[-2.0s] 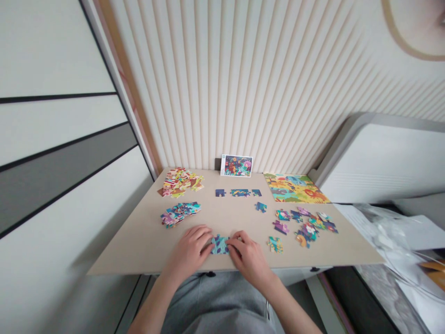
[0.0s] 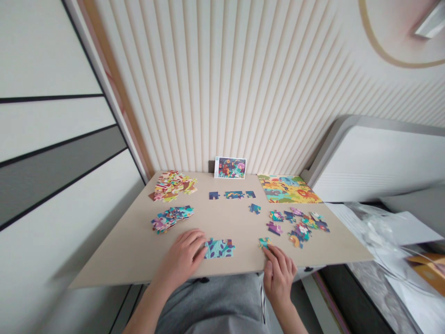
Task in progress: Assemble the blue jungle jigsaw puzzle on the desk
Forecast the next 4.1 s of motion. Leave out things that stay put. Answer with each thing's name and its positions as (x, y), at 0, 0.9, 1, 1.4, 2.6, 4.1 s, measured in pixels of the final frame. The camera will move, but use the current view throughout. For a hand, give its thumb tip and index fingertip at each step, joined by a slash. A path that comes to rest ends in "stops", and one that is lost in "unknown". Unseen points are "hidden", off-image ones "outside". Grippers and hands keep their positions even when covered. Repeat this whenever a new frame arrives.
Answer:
left hand: (204, 248)/(210, 242) (204, 248)/(210, 242) (204, 248)/(211, 242) (204, 248)/(210, 242) (204, 249)/(209, 242) (218, 206)/(221, 202)
right hand: (270, 262)/(264, 250) (270, 262)/(264, 249) (270, 262)/(264, 250) (270, 262)/(264, 250) (288, 236)/(288, 229) (247, 205)/(245, 195)

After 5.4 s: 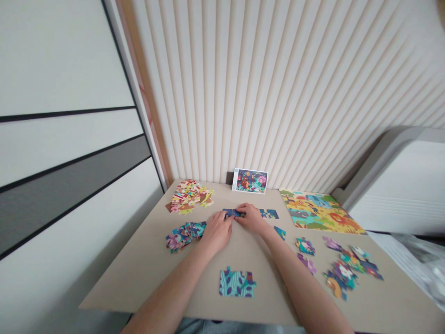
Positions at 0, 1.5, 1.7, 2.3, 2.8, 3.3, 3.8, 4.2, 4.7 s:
blue and teal joined puzzle strip: (261, 212) (255, 214) (253, 214) (251, 212) (250, 212) (249, 212) (249, 212) (248, 212) (255, 211)
right hand: (236, 218)/(235, 213) (257, 219)/(252, 210) (251, 216)/(246, 209) (249, 216)/(245, 212) (248, 217)/(243, 215) (250, 217)/(242, 215) (251, 217)/(243, 213) (251, 217)/(242, 213) (255, 216)/(248, 212)

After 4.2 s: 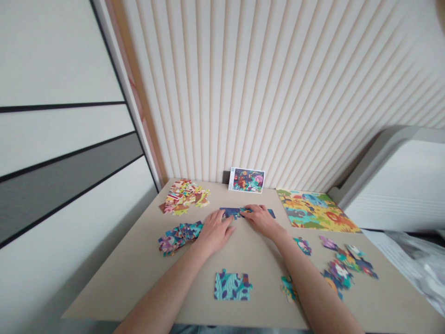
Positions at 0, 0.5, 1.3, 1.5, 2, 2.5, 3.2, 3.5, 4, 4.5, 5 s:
blue and teal joined puzzle strip: (245, 212) (252, 211) (260, 214) stops
right hand: (247, 217)/(239, 213) (252, 216)/(244, 212) (264, 218)/(259, 211) (264, 217)/(259, 211) (273, 217)/(267, 211) (276, 220)/(270, 211) (272, 217)/(267, 212) (272, 216)/(267, 212) (272, 217)/(267, 212) (272, 217)/(268, 213) (313, 257)/(307, 250)

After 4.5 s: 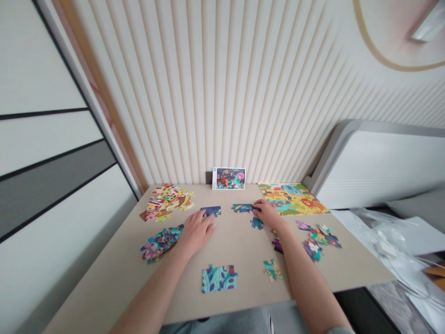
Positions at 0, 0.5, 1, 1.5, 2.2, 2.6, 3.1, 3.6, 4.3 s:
blue puzzle piece with orange flower: hidden hidden (302, 260) (297, 257) (232, 213) (227, 210) stops
right hand: (255, 210)/(251, 207) (289, 240)/(285, 235) (305, 275)/(305, 266) (302, 267)/(303, 252) (238, 218)/(232, 206) (233, 211)/(229, 198) (232, 210)/(227, 197) (231, 211)/(225, 203) (239, 213)/(235, 204)

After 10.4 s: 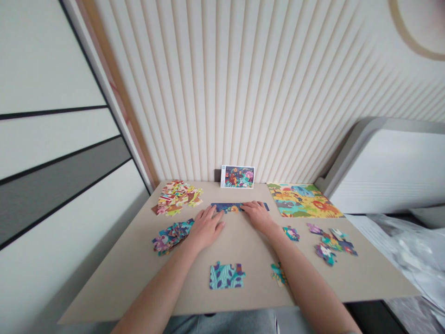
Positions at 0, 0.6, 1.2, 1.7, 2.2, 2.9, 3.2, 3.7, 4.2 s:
right hand: (248, 210)/(239, 206) (242, 208)/(241, 209) (242, 209)/(240, 207) (243, 209)/(240, 207) (244, 210)/(243, 199) (248, 218)/(242, 210) (274, 267)/(262, 258) (334, 273)/(326, 260) (288, 245)/(281, 234)

